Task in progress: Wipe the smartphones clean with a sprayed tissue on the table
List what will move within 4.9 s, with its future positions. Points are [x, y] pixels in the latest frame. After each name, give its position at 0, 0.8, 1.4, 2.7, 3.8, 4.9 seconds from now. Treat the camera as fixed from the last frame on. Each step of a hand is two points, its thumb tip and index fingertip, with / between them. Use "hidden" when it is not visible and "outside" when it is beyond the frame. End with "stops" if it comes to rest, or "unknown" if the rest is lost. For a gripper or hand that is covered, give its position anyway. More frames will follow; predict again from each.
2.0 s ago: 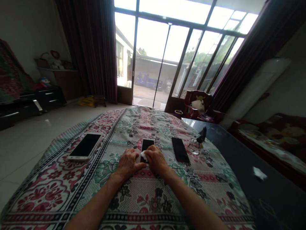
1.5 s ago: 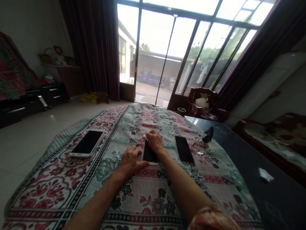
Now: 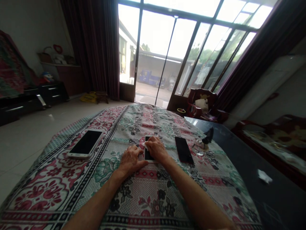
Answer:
white tissue: [145, 145] [154, 149] [156, 155] [155, 136] [155, 137] [155, 145]
left hand: [146, 161]/[143, 154] [145, 159]/[143, 154] [146, 159]/[150, 148] [145, 158]/[143, 150] [144, 158]/[144, 153] [141, 157]/[144, 151]
right hand: [147, 144]/[145, 148] [159, 149]/[157, 146] [165, 149]/[160, 145] [150, 140]/[147, 135] [149, 139]/[146, 136] [150, 147]/[146, 147]

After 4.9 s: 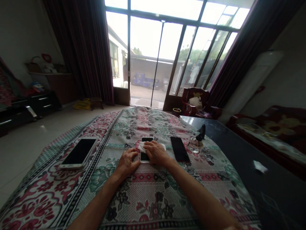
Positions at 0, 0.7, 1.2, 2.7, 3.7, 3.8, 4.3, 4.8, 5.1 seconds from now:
white tissue: [151, 147] [154, 142] [156, 155] [155, 145] [156, 152] [156, 152] [155, 153] [157, 156] [155, 147]
left hand: [138, 160]/[140, 154] [139, 160]/[142, 155] [140, 160]/[143, 157] [140, 160]/[142, 155] [136, 152]/[142, 150] [136, 147]/[141, 147] stops
right hand: [146, 149]/[142, 150] [145, 144]/[141, 144] [148, 162]/[140, 159] [147, 149]/[141, 147] [148, 160]/[140, 156] [148, 160]/[140, 156] [148, 162]/[140, 158] [149, 162]/[143, 164] [147, 148]/[141, 149]

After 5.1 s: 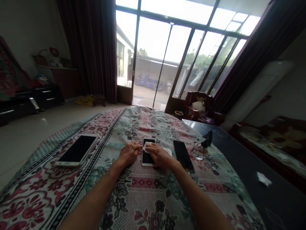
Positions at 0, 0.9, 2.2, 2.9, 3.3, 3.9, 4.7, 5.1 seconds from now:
white tissue: [157, 150] [158, 162] [156, 147] [158, 162] [158, 163] [157, 145] [158, 147] [157, 148]
right hand: [149, 151]/[142, 152] [150, 174]/[141, 169] [148, 152]/[143, 147] [148, 172]/[141, 164] [149, 167]/[142, 163] [150, 146]/[145, 143] [151, 144]/[147, 143] [148, 148]/[144, 146]

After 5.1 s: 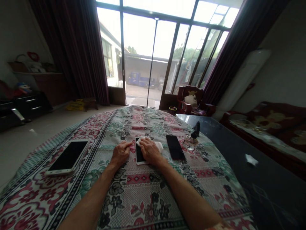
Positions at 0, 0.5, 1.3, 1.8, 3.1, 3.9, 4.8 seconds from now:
white tissue: [150, 144] [149, 144] [151, 157] [150, 158] [150, 142] [151, 157] [145, 162]
right hand: [141, 146]/[137, 144] [140, 145]/[136, 143] [143, 162]/[135, 161] [145, 165]/[136, 164] [144, 142]/[138, 143] [146, 163]/[138, 162] [149, 162]/[150, 159]

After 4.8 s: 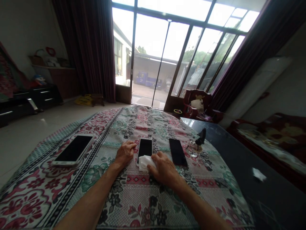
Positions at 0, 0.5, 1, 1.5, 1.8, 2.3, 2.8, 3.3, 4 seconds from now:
white tissue: [146, 164] [156, 151] [148, 153] [149, 160] [150, 149] [149, 146] [149, 161] [144, 140] [147, 139]
left hand: [132, 148]/[138, 147] [131, 148]/[137, 146] [131, 147]/[137, 145] [131, 147]/[137, 145] [131, 148]/[137, 146] [132, 148]/[137, 146] [132, 147]/[137, 146] [138, 150]/[137, 144] [138, 162]/[136, 147]
right hand: [150, 164]/[151, 161] [157, 149]/[154, 148] [162, 150]/[158, 137] [144, 168]/[139, 164] [143, 153]/[139, 152] [144, 147]/[140, 147] [145, 164]/[139, 162] [146, 140]/[141, 141] [150, 141]/[148, 138]

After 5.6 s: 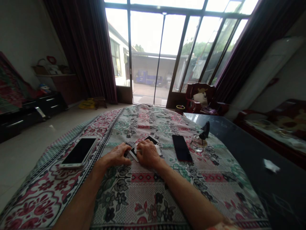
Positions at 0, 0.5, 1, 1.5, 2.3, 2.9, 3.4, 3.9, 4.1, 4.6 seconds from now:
white tissue: [149, 150] [148, 142] [146, 143] [149, 152] [155, 147] [157, 143] [149, 147] [150, 143] [149, 144] [155, 143]
left hand: [128, 161]/[132, 152] [133, 164]/[132, 152] [139, 159]/[134, 153] stops
right hand: [138, 152]/[137, 151] [151, 144]/[147, 144] [148, 144]/[145, 145] [139, 153]/[138, 156] [144, 144]/[142, 144] [158, 144]/[155, 146] [151, 145]/[148, 146] [151, 145]/[148, 146] [148, 146]/[149, 149] [156, 144]/[154, 148]

